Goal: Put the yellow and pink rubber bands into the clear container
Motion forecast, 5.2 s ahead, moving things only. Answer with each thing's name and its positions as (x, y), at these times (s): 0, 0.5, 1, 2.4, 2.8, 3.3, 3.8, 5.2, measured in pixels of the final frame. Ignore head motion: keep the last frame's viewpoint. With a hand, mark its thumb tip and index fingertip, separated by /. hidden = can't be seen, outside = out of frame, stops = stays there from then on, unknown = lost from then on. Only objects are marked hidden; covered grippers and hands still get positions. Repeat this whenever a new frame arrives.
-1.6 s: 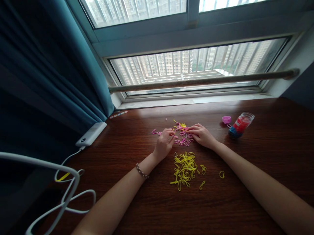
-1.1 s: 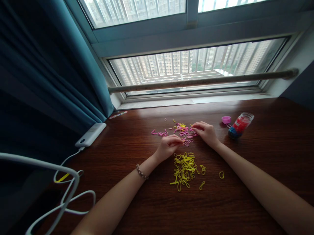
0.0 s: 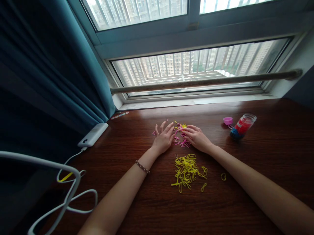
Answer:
left hand: (174, 135)/(176, 129) (177, 138)/(179, 131) (172, 137)/(174, 136) (175, 127)/(178, 121) (175, 127)/(177, 126) (175, 129)/(178, 125) (174, 129)/(177, 127) (187, 136)/(189, 132)
right hand: (185, 137)/(181, 133) (191, 131)/(185, 129) (194, 130)/(192, 127) (188, 130)/(184, 128) (187, 132)/(183, 128) (194, 125)/(189, 125) (198, 155)/(191, 155) (194, 130)/(191, 127)

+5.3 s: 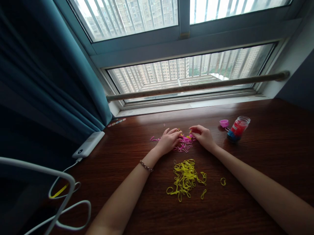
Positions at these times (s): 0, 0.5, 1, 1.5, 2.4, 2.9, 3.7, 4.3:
left hand: (180, 139)/(183, 133) (173, 135)/(173, 132) (177, 137)/(180, 136) (176, 138)/(180, 135) (173, 132)/(174, 132) (173, 130)/(173, 132) (171, 135)/(169, 135) (168, 134)/(169, 134)
right hand: (191, 133)/(189, 130) (184, 152)/(181, 151) (181, 141)/(178, 134) (184, 139)/(179, 135) (188, 134)/(186, 132) (187, 142)/(185, 144) (189, 134)/(188, 134) (189, 134)/(188, 135)

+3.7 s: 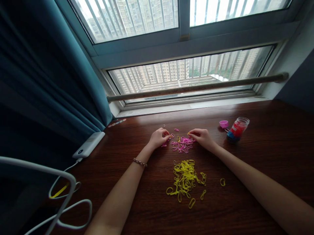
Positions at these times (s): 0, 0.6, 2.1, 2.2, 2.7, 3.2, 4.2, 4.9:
left hand: (171, 136)/(169, 136) (168, 134)/(169, 135) (178, 147)/(179, 147) (179, 153)/(181, 152) (180, 147)/(179, 149) (181, 143)/(178, 143) (188, 157)/(187, 156) (160, 139)/(158, 137)
right hand: (189, 135)/(188, 135) (189, 135)/(188, 135) (185, 139)/(183, 140) (184, 142)/(180, 142) (183, 142)/(177, 139) (194, 161)/(195, 167) (192, 130)/(194, 134) (185, 145)/(184, 140)

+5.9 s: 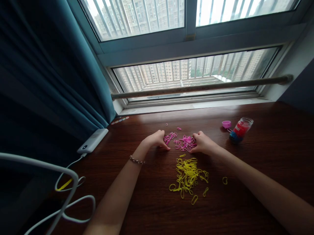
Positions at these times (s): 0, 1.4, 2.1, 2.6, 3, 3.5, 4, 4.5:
clear plastic container: (241, 131) (241, 131) (241, 131) (230, 128) (219, 145) (221, 162) (223, 167) (219, 178)
yellow rubber bands: (187, 175) (187, 175) (187, 175) (190, 174) (191, 177) (193, 175) (198, 177) (200, 187)
pink rubber bands: (181, 142) (179, 142) (187, 153) stops
left hand: (169, 150)/(165, 138) (156, 128)/(160, 125) (171, 141)/(173, 132) (186, 176)/(190, 158) (173, 195)/(184, 161) (189, 189)/(189, 169) (191, 177)/(188, 177) (202, 186)/(201, 182)
right hand: (190, 152)/(193, 141) (180, 140)/(178, 143) (245, 140)/(246, 135) (228, 138)/(236, 126) (227, 165)/(222, 145) (231, 180)/(222, 163) (235, 186)/(222, 169) (230, 197)/(216, 179)

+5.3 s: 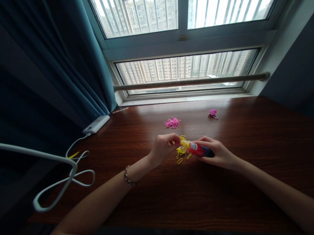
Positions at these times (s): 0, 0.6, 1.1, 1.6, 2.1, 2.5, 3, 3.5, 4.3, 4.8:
clear plastic container: (198, 149) (197, 144) (169, 128) (160, 130) (165, 135) (169, 138) (169, 138) (169, 138) (166, 135) (156, 127)
yellow rubber bands: (183, 149) (183, 148) (183, 148) (178, 145) (181, 144) (182, 147) (181, 147) (180, 150) (180, 150) (183, 143)
left hand: (181, 144)/(180, 144) (182, 142)/(180, 128) (175, 135)/(170, 122) (162, 135)/(159, 123) (165, 139)/(165, 130) (168, 143)/(169, 132) (168, 144)/(170, 133) (168, 144)/(170, 133) (166, 140)/(166, 130) (159, 131)/(154, 124)
right hand: (202, 159)/(192, 144) (201, 155)/(195, 139) (191, 149)/(190, 141) (176, 146)/(175, 146) (181, 130)/(180, 130) (179, 134)/(180, 134) (179, 134)/(180, 133) (178, 136)/(176, 128) (178, 139)/(174, 124) (169, 161)/(160, 159)

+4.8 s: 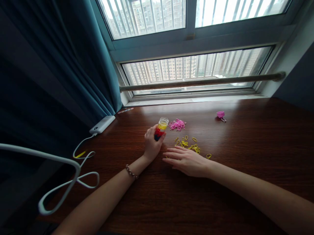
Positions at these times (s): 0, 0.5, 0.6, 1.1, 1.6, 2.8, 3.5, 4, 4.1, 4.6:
clear plastic container: (161, 129) (163, 130) (164, 131) (166, 133) (167, 133) (176, 141) (173, 139) (174, 136) (171, 135) (160, 131)
left hand: (164, 133)/(159, 126) (166, 135)/(162, 126) (167, 136)/(163, 127) (168, 137)/(165, 128) (167, 137)/(166, 128) (173, 145)/(177, 135) (173, 144)/(175, 135) (172, 142)/(171, 131) (171, 141)/(169, 131) (162, 134)/(161, 131)
right hand: (175, 166)/(166, 163) (186, 142)/(177, 137) (186, 145)/(175, 144) (202, 151)/(198, 138) (194, 160)/(188, 143) (187, 139)/(188, 138) (188, 146)/(182, 133) (192, 134)/(189, 126) (195, 130)/(191, 126) (184, 145)/(179, 144)

